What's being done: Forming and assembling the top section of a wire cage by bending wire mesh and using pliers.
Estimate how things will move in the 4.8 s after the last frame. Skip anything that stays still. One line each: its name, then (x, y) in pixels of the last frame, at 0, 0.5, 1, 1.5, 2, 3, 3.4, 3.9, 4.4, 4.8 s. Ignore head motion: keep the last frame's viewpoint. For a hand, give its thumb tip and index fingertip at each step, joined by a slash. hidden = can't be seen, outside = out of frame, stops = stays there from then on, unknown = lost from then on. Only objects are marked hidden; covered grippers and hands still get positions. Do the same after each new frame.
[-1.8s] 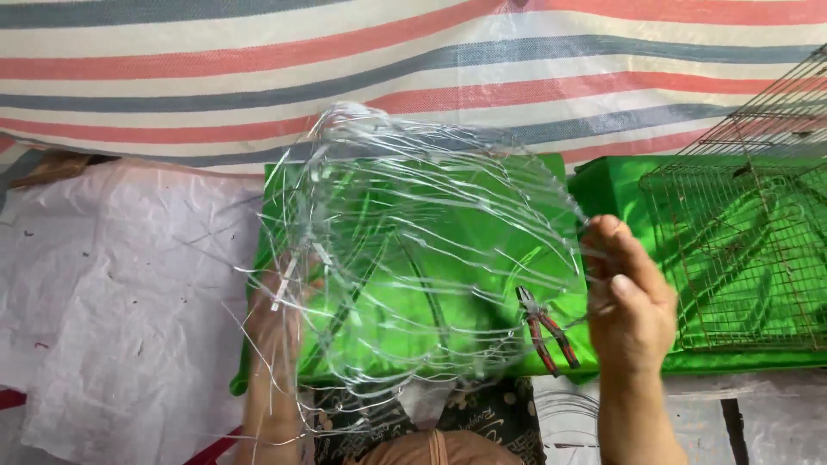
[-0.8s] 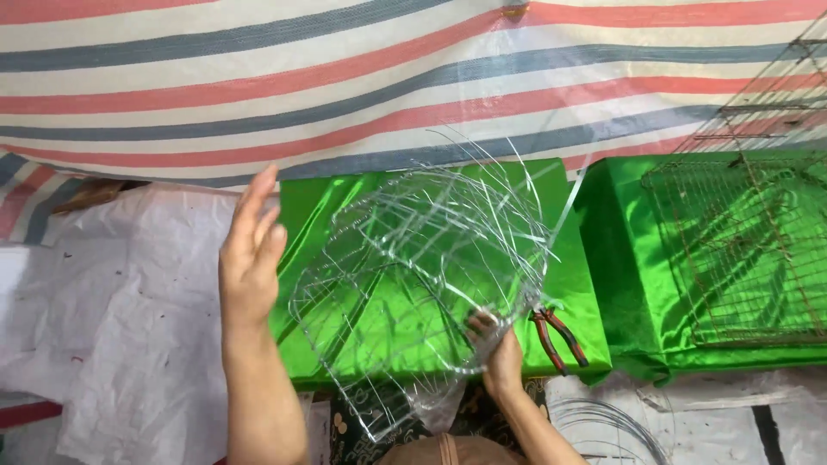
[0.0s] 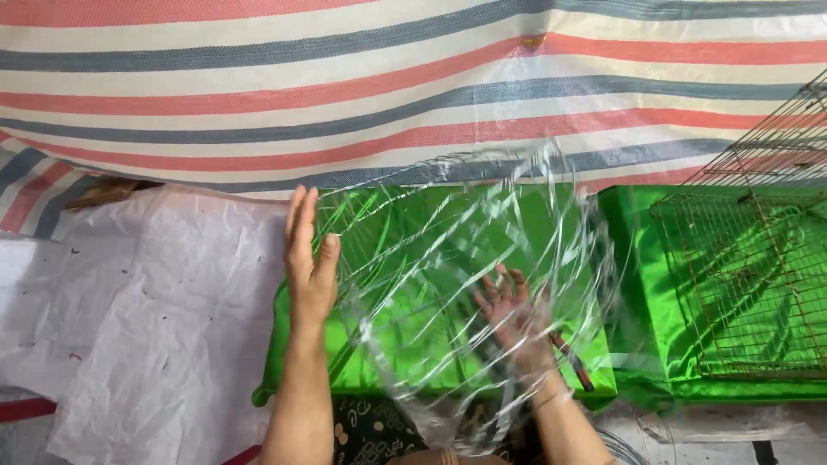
silver wire mesh cage: (459, 291) (460, 297) (445, 256) (433, 262) (433, 262) (431, 266) (463, 258) (465, 248) (445, 250) (435, 253)
left hand: (333, 232)/(313, 187) (336, 203)/(337, 187) (324, 183)/(340, 184) (328, 310)/(326, 299) (334, 334)/(330, 291) (358, 345)/(335, 298) (371, 330)/(363, 303) (363, 315)/(384, 298) (291, 260)/(290, 245) (287, 252)/(280, 242)
right hand: (552, 286)/(517, 271) (555, 292)/(525, 289) (545, 314)/(521, 299) (528, 352)/(532, 331) (561, 281)/(580, 232) (494, 218)/(496, 191) (554, 212)/(548, 185) (575, 194)/(565, 170) (591, 247)/(540, 206) (581, 248)/(532, 225)

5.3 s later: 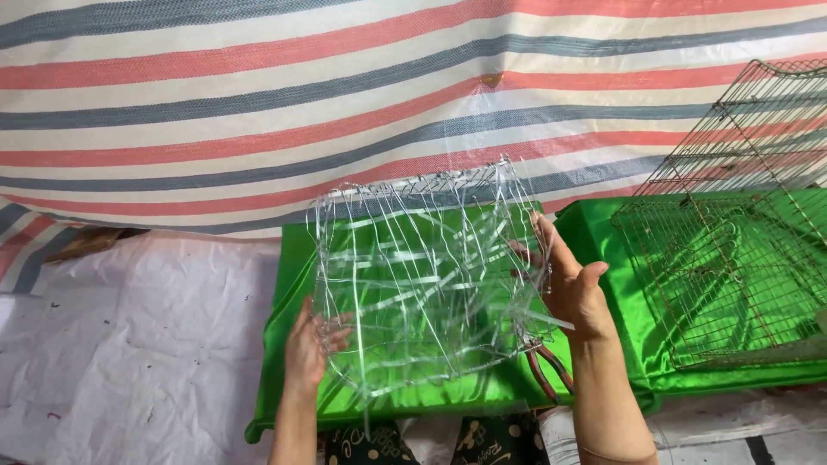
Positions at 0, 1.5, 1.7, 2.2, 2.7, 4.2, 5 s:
left hand: (314, 314)/(306, 296) (338, 345)/(330, 308) (339, 341)/(331, 307) (349, 364)/(332, 337) (501, 366)/(492, 346) (479, 376)/(503, 352) (477, 365)/(499, 349)
right hand: (608, 267)/(534, 220) (510, 217)/(498, 218) (523, 215)/(514, 206) (525, 360)/(528, 344) (508, 368)/(512, 347) (504, 376)/(506, 361) (478, 370)/(499, 362)

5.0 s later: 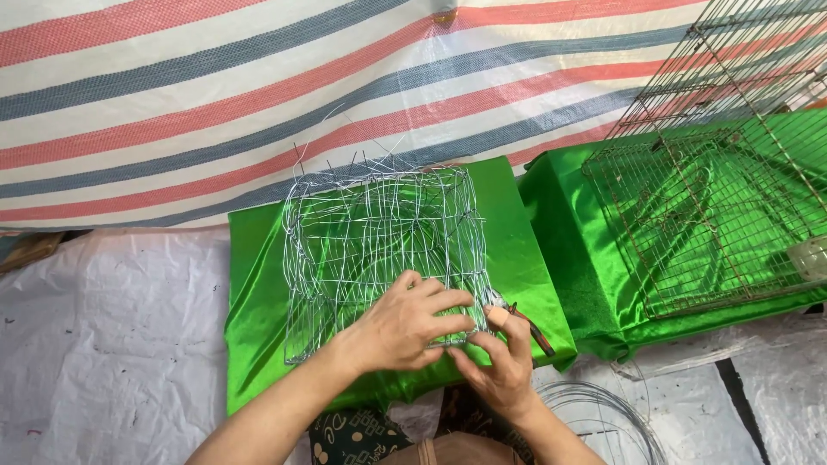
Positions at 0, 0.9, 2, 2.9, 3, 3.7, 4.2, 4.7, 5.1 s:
silver wire mesh cage: (385, 264) (387, 263) (389, 264) (390, 264) (389, 264) (373, 262) (390, 215) (369, 220) (371, 208)
left hand: (448, 341)/(467, 323) (448, 338)/(464, 321) (449, 328)/(465, 320) (443, 325)/(456, 270) (442, 323)/(448, 275) (284, 254)/(272, 234) (300, 290)/(258, 224) (322, 304)/(291, 279) (328, 314)/(325, 305)
right hand: (451, 345)/(470, 335) (472, 337)/(471, 327) (476, 342)/(473, 330) (470, 340)/(475, 332) (471, 341)/(475, 333) (477, 294)/(468, 273) (479, 281)/(488, 233) (439, 282)/(459, 240) (412, 273)/(431, 260)

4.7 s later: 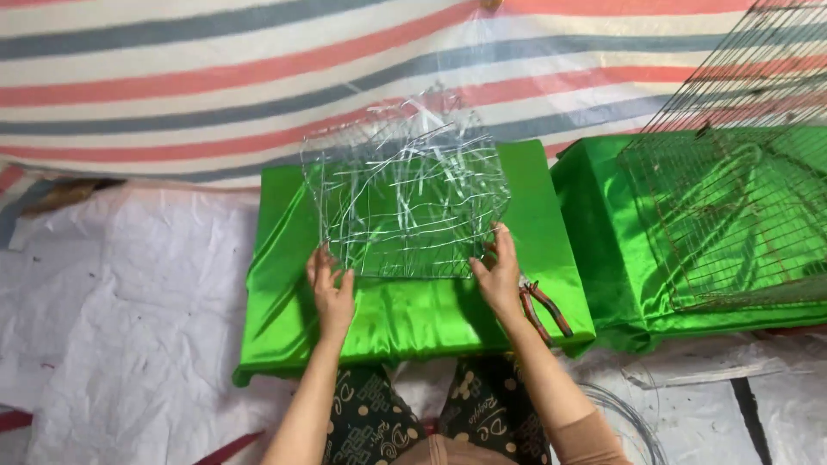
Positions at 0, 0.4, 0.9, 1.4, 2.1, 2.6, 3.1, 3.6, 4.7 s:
silver wire mesh cage: (406, 194) (410, 181) (405, 180) (412, 176) (408, 173) (401, 178) (404, 182) stops
left hand: (352, 272)/(324, 244) (355, 283)/(353, 274) (357, 284)/(360, 282) (333, 300)/(313, 284) (443, 257)/(435, 226) (433, 243)/(427, 229) (438, 245)/(436, 231) (436, 255)/(441, 230) (451, 247)/(443, 243)
right hand: (469, 264)/(495, 222) (447, 250)/(468, 239) (450, 241)/(475, 231) (453, 239)/(463, 233) (441, 236)/(452, 228) (450, 235)/(460, 230) (448, 231)/(471, 222) (450, 228)/(466, 221) (470, 267)/(473, 264)

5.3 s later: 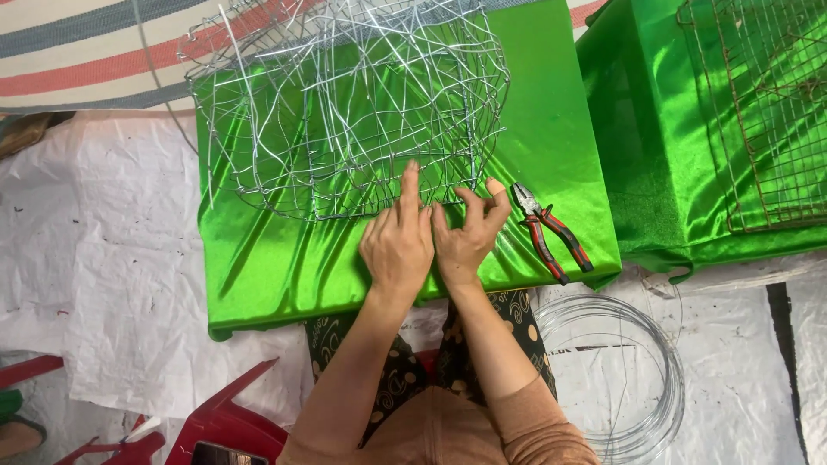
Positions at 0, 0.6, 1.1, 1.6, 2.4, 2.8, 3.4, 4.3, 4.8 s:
silver wire mesh cage: (351, 106) (358, 109) (359, 111) (368, 110) (378, 112) (379, 113) (382, 114) (376, 100) (376, 100)
left hand: (425, 202)/(411, 165) (423, 236)/(413, 203) (427, 233)/(417, 205) (434, 235)/(423, 205) (449, 236)/(433, 201) (448, 243)/(430, 200) (452, 243)/(432, 200) (354, 244)/(335, 226) (343, 244)/(334, 229)
right hand: (434, 198)/(455, 191) (442, 195)/(449, 192) (446, 207)/(450, 196) (455, 191)/(468, 189) (425, 187)/(448, 177) (441, 170)/(470, 157) (447, 166)/(464, 161) (397, 255)/(397, 250) (444, 240)/(443, 226)

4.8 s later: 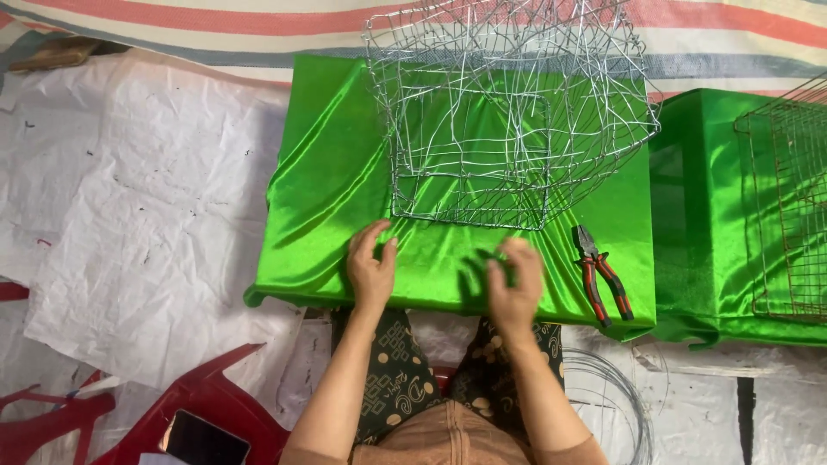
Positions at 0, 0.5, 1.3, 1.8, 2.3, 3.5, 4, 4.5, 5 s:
silver wire mesh cage: (498, 114) (498, 114) (480, 111) (523, 114) (523, 114) (541, 112) (526, 196) (500, 190) (524, 176)
left hand: (392, 240)/(389, 223) (362, 187)/(352, 158) (371, 210)/(373, 200) (460, 321)/(478, 322) outside (365, 135)/(375, 110) (352, 241)/(361, 222) (374, 161)/(385, 146) (372, 175)/(409, 144)
right hand: (493, 256)/(499, 243) (622, 188)/(671, 167) (532, 220)/(550, 207) (510, 266)/(534, 243) (496, 273)/(501, 260) (631, 229)/(628, 188) (650, 239)/(628, 211) (475, 350)/(466, 326) (477, 293)/(461, 251)

